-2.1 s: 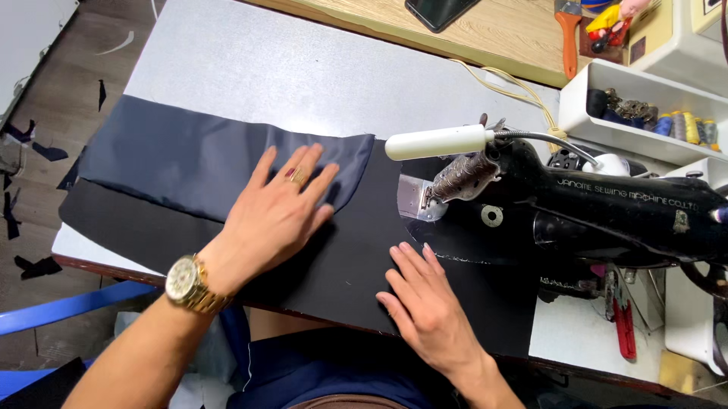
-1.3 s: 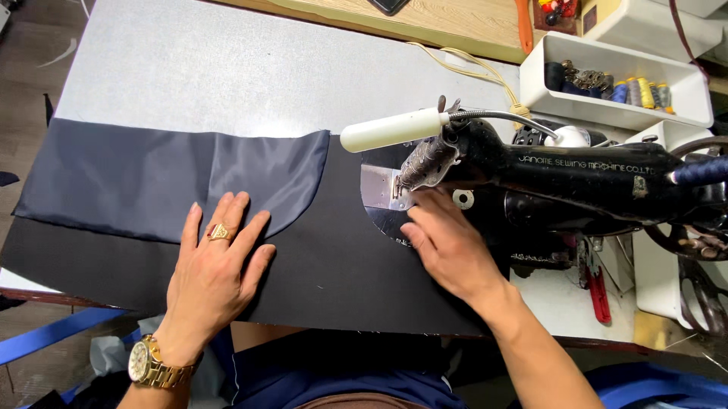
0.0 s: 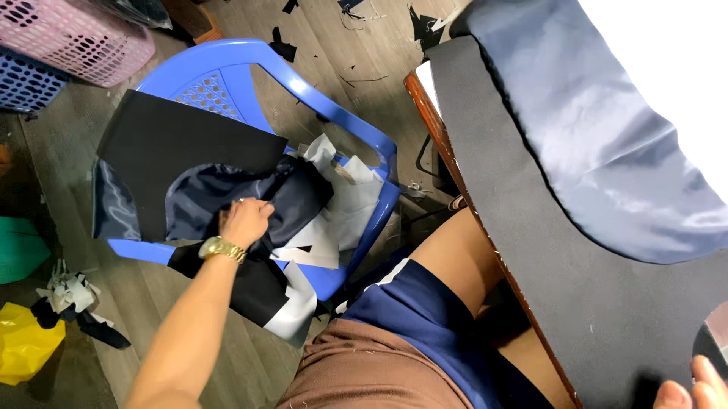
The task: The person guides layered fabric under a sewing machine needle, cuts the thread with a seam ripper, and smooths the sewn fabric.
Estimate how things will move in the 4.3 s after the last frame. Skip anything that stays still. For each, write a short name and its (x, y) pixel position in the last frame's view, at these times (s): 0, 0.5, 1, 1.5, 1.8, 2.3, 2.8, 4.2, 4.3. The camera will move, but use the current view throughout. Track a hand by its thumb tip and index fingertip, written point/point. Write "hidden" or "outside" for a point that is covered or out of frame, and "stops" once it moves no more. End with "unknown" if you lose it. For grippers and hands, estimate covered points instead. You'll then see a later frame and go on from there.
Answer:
navy satin lining piece: (284, 202) (370, 320) (714, 353) outside (620, 282) (693, 194) (721, 235) outside outside
black fabric panel with navy lining strip: (586, 199) (586, 199) (586, 199) (586, 199) (586, 199) (586, 199) (478, 139) (467, 157) (465, 157)
left hand: (262, 207)/(263, 209) (380, 263)/(414, 255) (597, 233)/(658, 227) outside (596, 147)/(616, 144) (695, 365)/outside (684, 348)/outside (707, 379)/outside (694, 379)/outside

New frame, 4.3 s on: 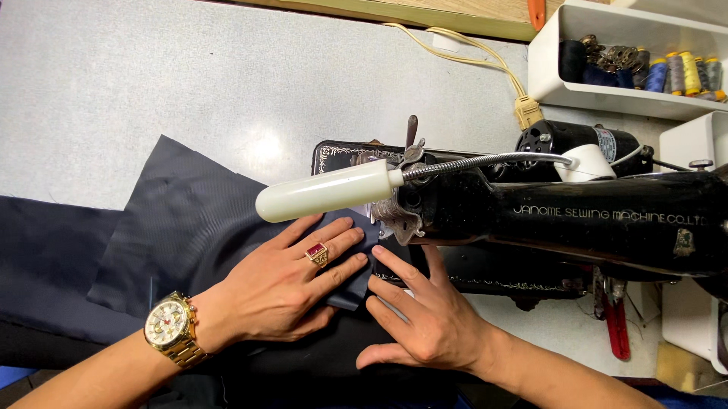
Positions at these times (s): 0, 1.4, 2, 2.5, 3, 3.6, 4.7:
black fabric panel with navy lining strip: (97, 318) (101, 321) (91, 325) (79, 339) (84, 342) (72, 361) (94, 343)
left hand: (330, 310)/(364, 258) (339, 303)/(366, 251) (337, 299)/(366, 249) (334, 302)/(363, 250) (338, 304)/(365, 252) (339, 306)/(367, 256) (356, 281)/(371, 257)
right hand: (349, 368)/(378, 304) (352, 351)/(385, 297) (622, 373)/(635, 333) unknown

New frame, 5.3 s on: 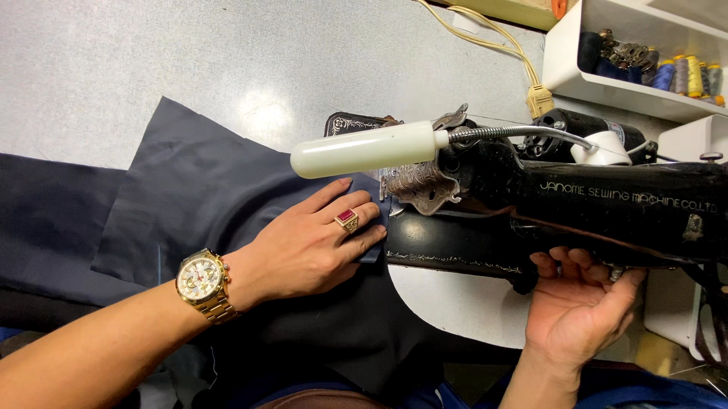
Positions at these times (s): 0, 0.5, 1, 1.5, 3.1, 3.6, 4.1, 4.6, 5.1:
navy satin lining piece: (222, 195) (219, 199) (219, 202) (219, 206) (215, 201) (207, 206) (215, 204) (219, 202) (223, 197)
black fabric panel with navy lining strip: (97, 293) (93, 298) (87, 304) (87, 309) (65, 312) (69, 308) (72, 304) (75, 291) (87, 283)
left hand: (360, 259)/(383, 229) (360, 263)/(382, 236) (361, 259)/(381, 232) (361, 266)/(383, 237) (354, 265)/(376, 235) (352, 269)/(374, 223) (365, 251)/(374, 220) (360, 285)/(378, 227) (362, 254)/(380, 229)
right hand: (646, 278)/(580, 261) (667, 289)/(597, 274) (578, 328)/(558, 314) outside/(673, 285) (438, 259)/(435, 240) unknown

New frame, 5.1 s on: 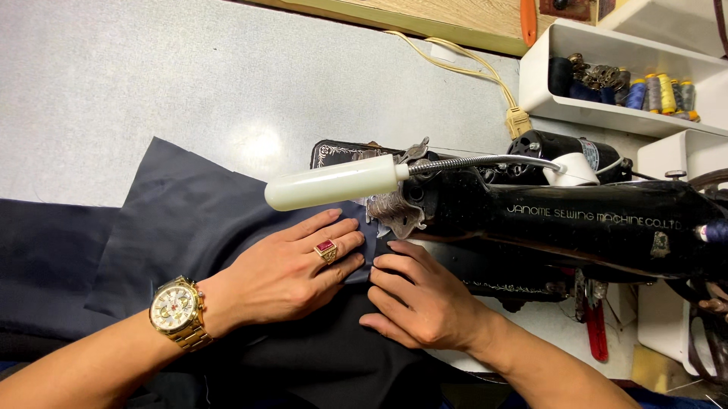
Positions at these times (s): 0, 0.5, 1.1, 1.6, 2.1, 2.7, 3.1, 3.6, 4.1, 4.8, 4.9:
navy satin lining piece: (210, 229) (205, 227) (206, 218) (210, 204) (210, 218) (208, 223) (206, 218) (211, 201) (213, 205) (207, 212) (209, 212)
black fabric panel with navy lining strip: (77, 318) (71, 311) (73, 306) (75, 295) (78, 301) (78, 307) (78, 307) (86, 285) (93, 280) (82, 290) (81, 291)
right hand: (357, 317)/(377, 295) (357, 315)/(377, 296) (357, 307)/(377, 292) (358, 310)/(378, 291) (362, 307)/(376, 296) (361, 309)/(376, 297) (361, 305)/(376, 292) stops

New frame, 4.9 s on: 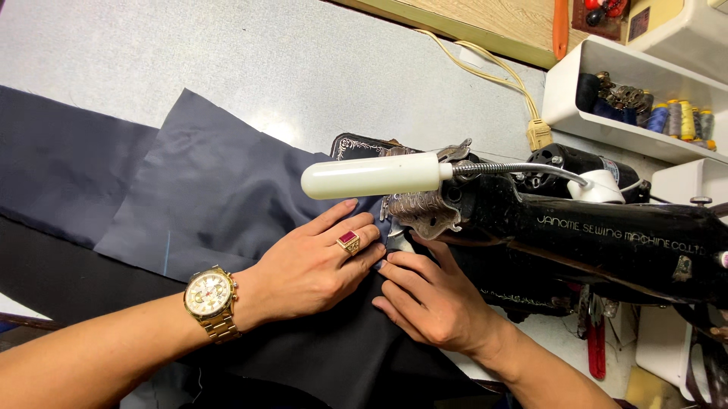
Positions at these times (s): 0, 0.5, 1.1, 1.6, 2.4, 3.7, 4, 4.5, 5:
navy satin lining piece: (230, 193) (236, 181) (231, 188) (251, 196) (230, 190) (239, 188) (238, 182) (242, 184) (235, 189)
black fabric panel with navy lining strip: (97, 261) (100, 247) (93, 248) (118, 236) (88, 228) (117, 223) (119, 219) (126, 215) (101, 210)
left hand: (371, 264)/(384, 244) (372, 260)/(384, 240) (367, 265)/(379, 244) (368, 264)/(378, 244) (366, 280)/(379, 243) (368, 278)/(381, 242) (361, 269)/(381, 241) (361, 276)/(377, 247) (364, 276)/(380, 248)

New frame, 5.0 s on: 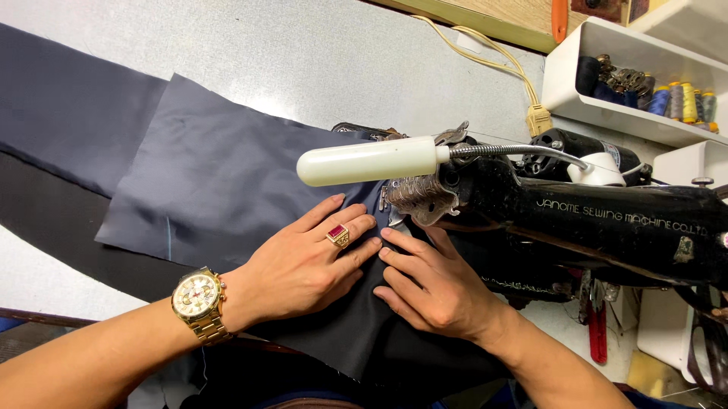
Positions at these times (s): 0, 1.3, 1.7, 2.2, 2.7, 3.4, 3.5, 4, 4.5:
navy satin lining piece: (231, 182) (249, 162) (254, 161) (244, 172) (247, 168) (267, 141) (266, 143) (268, 147) (258, 154)
black fabric panel with navy lining strip: (97, 204) (113, 176) (135, 178) (120, 178) (117, 187) (145, 140) (141, 141) (151, 143) (139, 143)
left hand: (363, 266)/(379, 238) (372, 246)/(377, 233) (370, 251)/(383, 233) (371, 252)/(384, 234) (365, 255)/(380, 229) (357, 253)/(375, 223) (353, 245)/(369, 221) (374, 247)/(370, 240) (373, 247)/(377, 236)
right hand: (375, 288)/(391, 276) (369, 299)/(395, 272) (366, 301)/(395, 272) (366, 296)/(391, 272) (368, 294)/(393, 270) (368, 300)/(397, 272) stops

